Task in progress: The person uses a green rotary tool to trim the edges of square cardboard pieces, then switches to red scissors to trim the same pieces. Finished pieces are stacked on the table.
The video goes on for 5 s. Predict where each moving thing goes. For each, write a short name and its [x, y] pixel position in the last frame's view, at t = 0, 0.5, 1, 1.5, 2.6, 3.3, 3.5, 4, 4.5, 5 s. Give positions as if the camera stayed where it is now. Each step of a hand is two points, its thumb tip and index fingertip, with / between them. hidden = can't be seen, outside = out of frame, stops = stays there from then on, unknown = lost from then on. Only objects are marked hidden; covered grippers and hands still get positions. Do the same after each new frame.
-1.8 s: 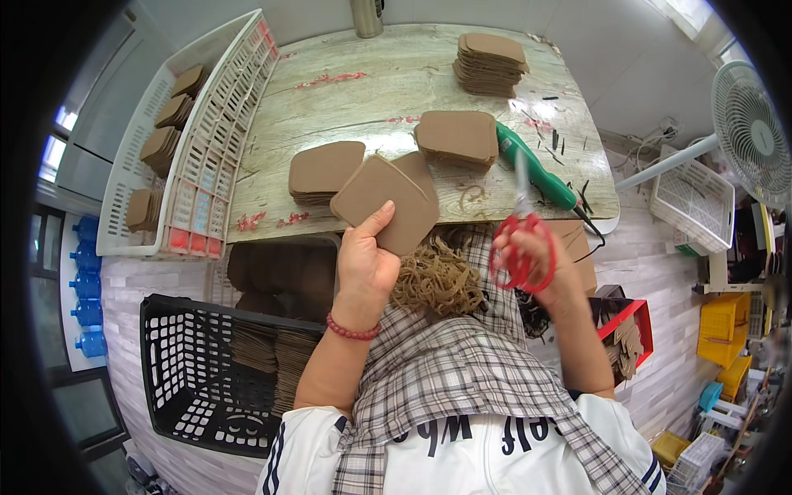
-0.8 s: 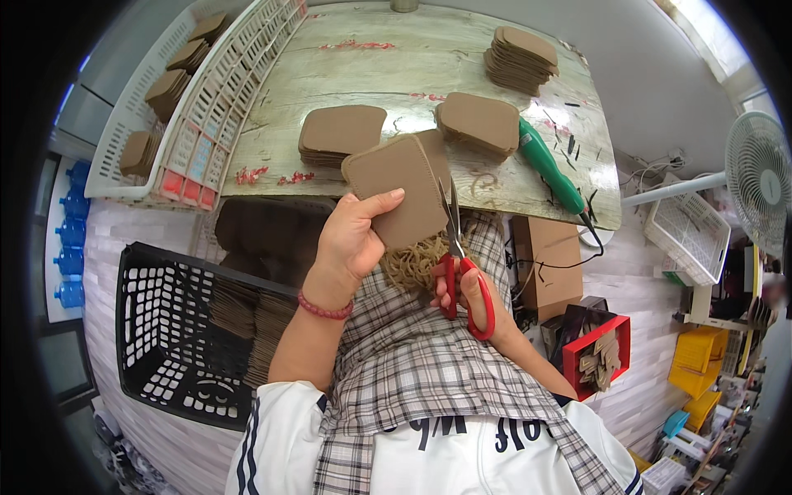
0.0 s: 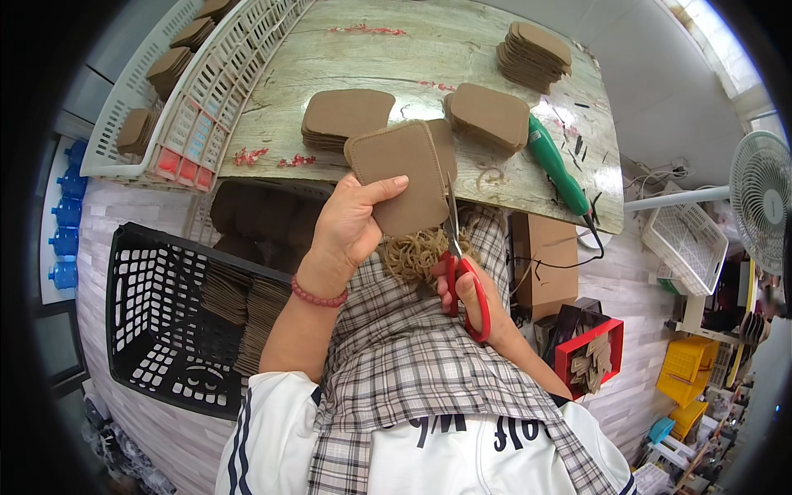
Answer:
right hand: [463, 271]/[437, 272] [460, 275]/[441, 277] [458, 274]/[441, 279] [456, 275]/[442, 280] [454, 275]/[442, 279] [452, 275]/[444, 281] stops

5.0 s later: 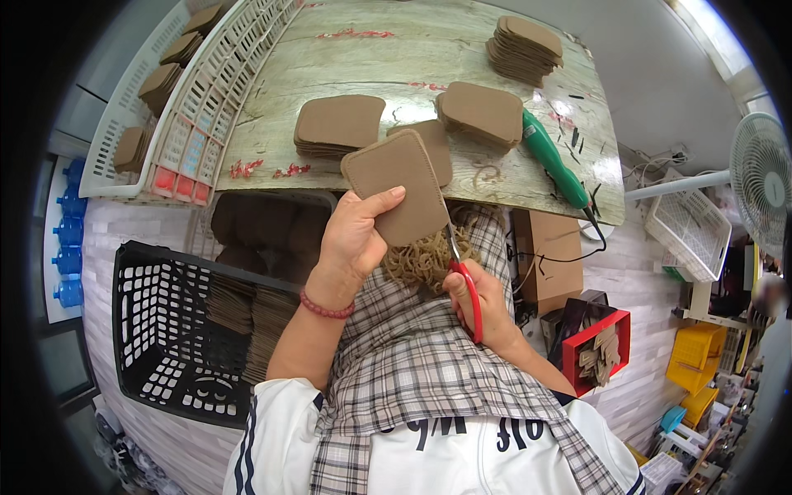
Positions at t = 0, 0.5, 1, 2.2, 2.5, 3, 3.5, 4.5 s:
square brown cardboard piece: [395, 188] [396, 189] [410, 196] [388, 184] [380, 183] [385, 184] [387, 184] [403, 186]
red-handled scissors: [455, 256] [455, 253] [463, 250] [456, 252] [449, 254] [449, 255] [450, 254] [456, 235]
left hand: [398, 188]/[404, 168] [401, 190]/[407, 168] [416, 198]/[422, 180] [392, 187]/[397, 167] [382, 183]/[387, 163] [388, 185]/[393, 163] [392, 187]/[396, 164] [397, 189]/[403, 166]
right hand: [451, 275]/[448, 286] [456, 273]/[441, 274] [464, 269]/[443, 270] [462, 263]/[437, 277] [455, 269]/[433, 277] [452, 274]/[434, 275] [456, 276]/[433, 273] [468, 268]/[426, 241]

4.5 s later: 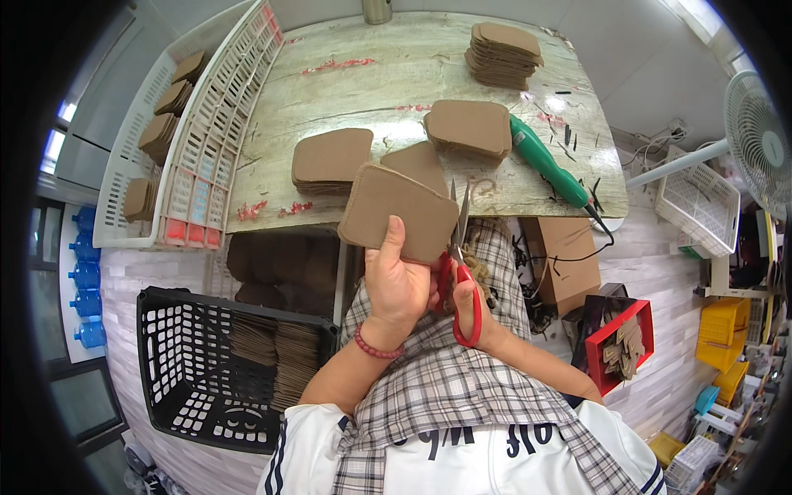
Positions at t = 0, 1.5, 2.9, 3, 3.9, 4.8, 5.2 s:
square brown cardboard piece: [397, 214] [359, 198] [340, 211] [341, 211] [337, 202] [386, 214] [384, 215]
red-handled scissors: [455, 254] [453, 261] [448, 280] [448, 280] [448, 281] [454, 255] [453, 256]
left hand: [391, 218]/[395, 194] [357, 203]/[361, 181] [335, 208]/[343, 186] [336, 208]/[345, 186] [334, 203]/[338, 180] [391, 226]/[389, 199] [388, 226]/[386, 199]
right hand: [469, 285]/[429, 262] [465, 276]/[439, 280] [447, 302]/[444, 303] [446, 302]/[443, 303] [446, 301]/[441, 301] [461, 288]/[432, 263] [461, 290]/[432, 268]

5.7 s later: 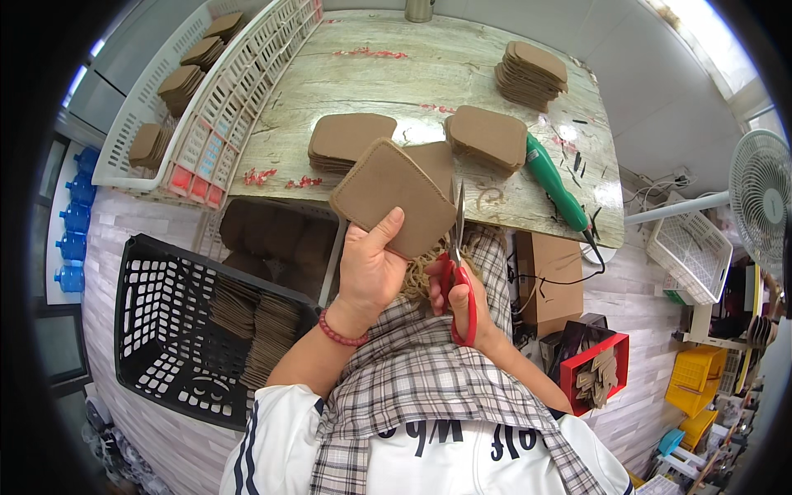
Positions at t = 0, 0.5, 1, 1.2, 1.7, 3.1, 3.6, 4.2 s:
square brown cardboard piece: [392, 198] [384, 198] [380, 198] [370, 194] [368, 190] [400, 195] [399, 201] [393, 200]
red-handled scissors: [454, 256] [449, 258] [448, 260] [446, 264] [602, 190] [590, 178] stops
left hand: [395, 209]/[398, 185] [386, 211]/[390, 182] [381, 209]/[385, 182] [374, 204]/[377, 181] [370, 199]/[376, 174] [400, 199]/[409, 179] [398, 204]/[407, 183] [394, 204]/[401, 183]
right hand: [461, 288]/[431, 271] [459, 289]/[428, 277] [456, 287]/[427, 279] [457, 284]/[430, 278] [592, 196]/[601, 208] [586, 192]/[601, 188] stops

